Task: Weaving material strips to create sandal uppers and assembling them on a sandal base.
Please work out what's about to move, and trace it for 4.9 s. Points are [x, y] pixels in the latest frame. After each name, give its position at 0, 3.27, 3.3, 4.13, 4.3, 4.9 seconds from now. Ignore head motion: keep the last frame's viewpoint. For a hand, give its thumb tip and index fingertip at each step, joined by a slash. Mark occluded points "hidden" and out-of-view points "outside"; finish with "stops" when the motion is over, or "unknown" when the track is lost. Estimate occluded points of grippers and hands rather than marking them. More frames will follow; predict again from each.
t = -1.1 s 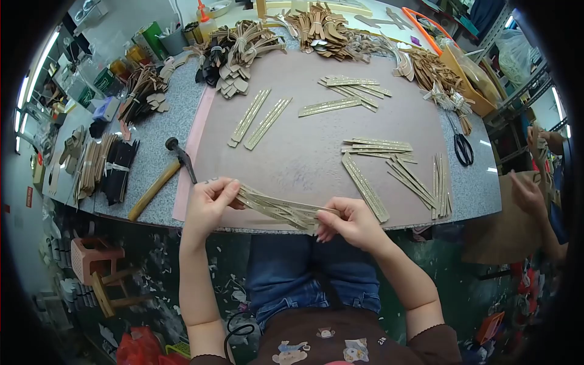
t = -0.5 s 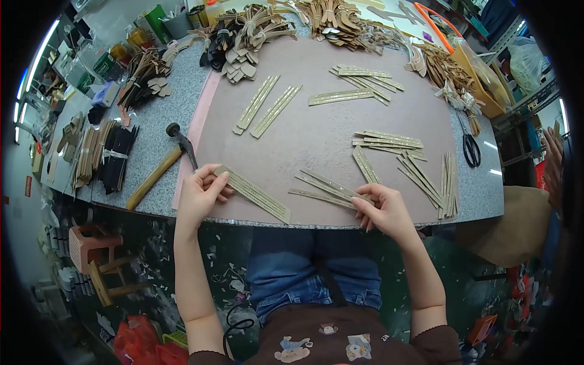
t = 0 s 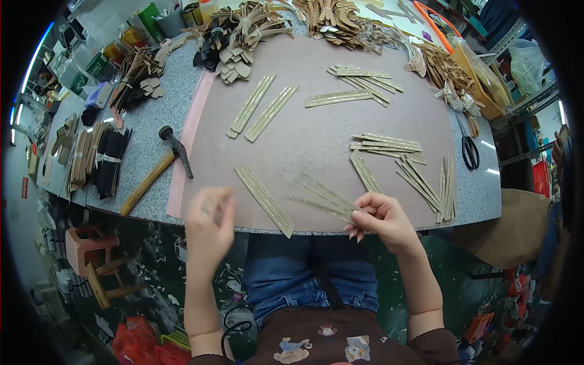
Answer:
gold slotted strap piece: [265, 201] [303, 223] [302, 223] [298, 221] [306, 227] [308, 217]
gold three-pronged strap piece: [327, 200] [312, 236] [312, 236] [312, 237] [315, 233] [300, 228]
left hand: [230, 203]/[232, 191] [289, 242]/[290, 235] [288, 242]/[290, 234] [293, 239]/[290, 227] stops
right hand: [353, 217]/[351, 214] [309, 244]/[309, 241] [310, 244]/[310, 241] [306, 244]/[306, 240] [307, 245]/[306, 240] [312, 243]/[311, 240]

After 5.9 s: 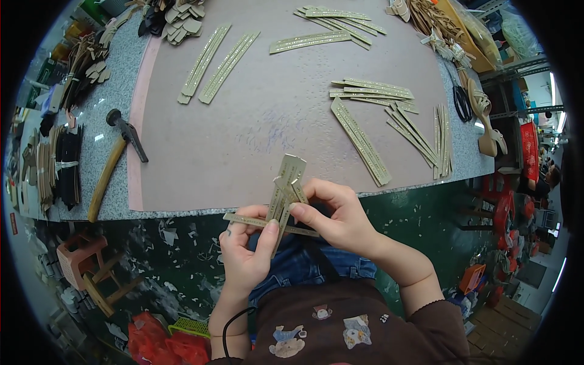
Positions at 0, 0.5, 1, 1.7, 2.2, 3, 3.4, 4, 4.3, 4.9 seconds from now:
gold slotted strap piece: [281, 203] [278, 196] [277, 200] [285, 205] [246, 203] [278, 209] [270, 204] [263, 206] [263, 205] [276, 205]
gold three-pronged strap piece: [292, 224] [287, 214] [283, 218] [307, 216] [274, 224] [291, 214] [292, 230] [296, 237] [296, 238] [297, 231]
left hand: [272, 226]/[268, 213] [270, 220]/[266, 211] [270, 224]/[264, 213] [269, 222]/[268, 218] [244, 215]/[247, 209] [270, 226]/[268, 216] [273, 223]/[267, 213] [262, 215]/[264, 207] [260, 215]/[262, 207] [275, 215]/[276, 207]
right hand: [297, 211]/[294, 209] [292, 225]/[292, 217] [286, 226]/[290, 219] [287, 229]/[286, 217] [295, 237]/[287, 215] [302, 225]/[299, 221] [297, 224]/[297, 217] [306, 211]/[295, 204] [308, 208]/[294, 200] [307, 212]/[298, 206]

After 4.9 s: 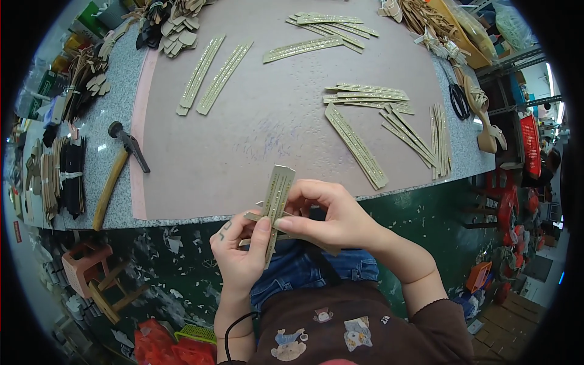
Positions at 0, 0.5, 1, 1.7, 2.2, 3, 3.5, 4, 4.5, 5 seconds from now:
gold slotted strap piece: [273, 212] [281, 211] [283, 208] [268, 213] [284, 159] [240, 166] stops
gold three-pronged strap piece: [294, 235] [301, 242] [302, 239] [295, 232] [302, 179] [256, 167] stops
beige sandal with woven gold straps: [481, 110] [481, 110] [481, 110] [481, 110] [481, 110] [489, 114] [455, 135] [390, 171] [354, 189] [351, 222]
left hand: [263, 222]/[263, 215] [269, 225]/[269, 218] [272, 220]/[272, 214] [399, 205]/[401, 198] [328, 147]/[332, 138] [535, 262]/[542, 260] [493, 308]/[507, 293] [453, 250]/[472, 204] [421, 252]/[404, 176] [398, 255]/[404, 202]
right hand: [291, 219]/[282, 213] [289, 226]/[287, 218] [291, 213]/[289, 209] [442, 205]/[443, 202] [394, 140]/[385, 135] [502, 141]/[507, 141] [481, 190]/[508, 200] [434, 256]/[452, 290] [453, 265]/[500, 204] [450, 270]/[449, 161]

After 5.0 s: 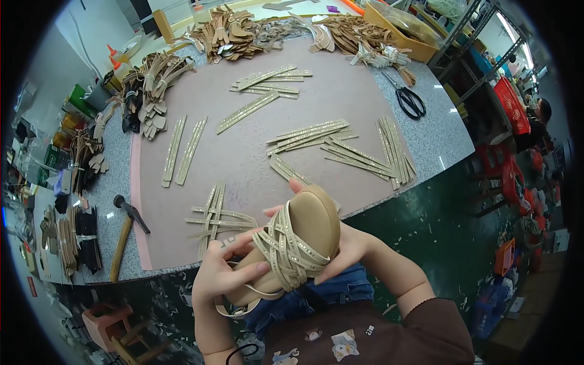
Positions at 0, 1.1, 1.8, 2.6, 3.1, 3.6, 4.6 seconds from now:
gold slotted strap piece: [212, 221] [216, 241] [206, 276] [226, 263] [261, 263] [256, 270] [209, 235]
gold three-pronged strap piece: [224, 222] [231, 242] [212, 258] [237, 270] [245, 272] [234, 272] [186, 247]
beige sandal with woven gold straps: [281, 251] [248, 185] [223, 198] [224, 187] stops
left hand: [261, 267]/[261, 231] [192, 277]/[190, 260] [197, 278]/[220, 273] [239, 265]/[250, 271] [240, 268]/[243, 268] [211, 263]/[207, 260] [169, 248]/[162, 237]
right hand: [315, 278]/[290, 191] [245, 237]/[278, 177] [245, 205]/[243, 184] [250, 246]/[242, 243] [248, 258]/[249, 260] [224, 254]/[229, 258] [188, 266]/[172, 236]

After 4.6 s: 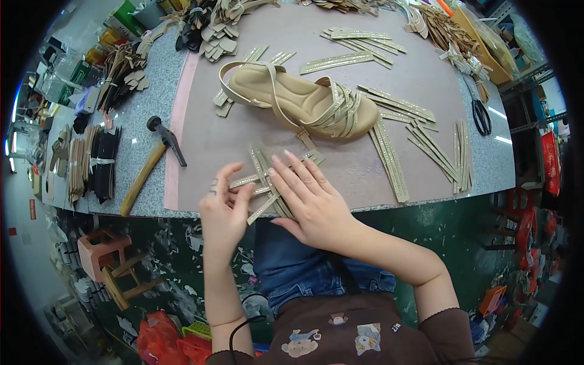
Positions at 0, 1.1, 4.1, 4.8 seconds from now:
gold slotted strap piece: [267, 182] [221, 163] [330, 200] [341, 178]
gold three-pronged strap piece: [265, 192] [229, 166] [314, 205] [342, 183]
left hand: [248, 188]/[241, 172] [209, 185]/[204, 190] [287, 182]/[302, 178] [341, 172]/[339, 160]
right hand: [276, 219]/[270, 173] [247, 212]/[235, 194] [358, 196]/[349, 195] [396, 128]/[408, 92]

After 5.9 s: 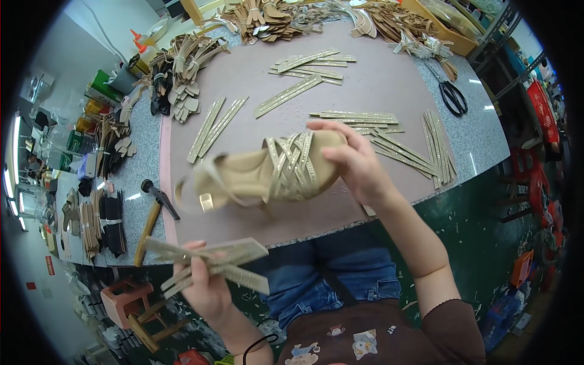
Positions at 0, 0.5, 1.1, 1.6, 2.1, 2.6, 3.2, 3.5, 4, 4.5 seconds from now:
gold slotted strap piece: [210, 265] [236, 227] [222, 224] [234, 236] [231, 234] [208, 248] [209, 248] [210, 228] [211, 216] [202, 225]
gold three-pronged strap piece: [219, 258] [242, 213] [231, 215] [244, 245] [236, 249] [221, 261] [219, 262] [224, 221] [219, 202] [208, 213]
beige sandal with woven gold straps: [265, 172] [284, 225] [278, 214] [272, 218] [256, 209] [264, 206] [281, 226] [286, 225] [285, 220] [279, 218]
left hand: [193, 258]/[191, 243] [214, 221]/[211, 205] [213, 221]/[204, 198] [244, 249]/[223, 210] [234, 249]/[210, 216] [206, 261]/[192, 227] [180, 244]/[185, 211] [192, 226]/[201, 207] [190, 216]/[195, 196] [186, 230]/[183, 215]
right hand: [324, 151]/[312, 125] [271, 166]/[269, 172] [273, 157]/[266, 164] [275, 182]/[257, 170] [294, 191]/[282, 177] [299, 177]/[293, 160] [285, 165]/[273, 156] [285, 165]/[272, 156] [276, 162]/[263, 154] [265, 163]/[252, 157]

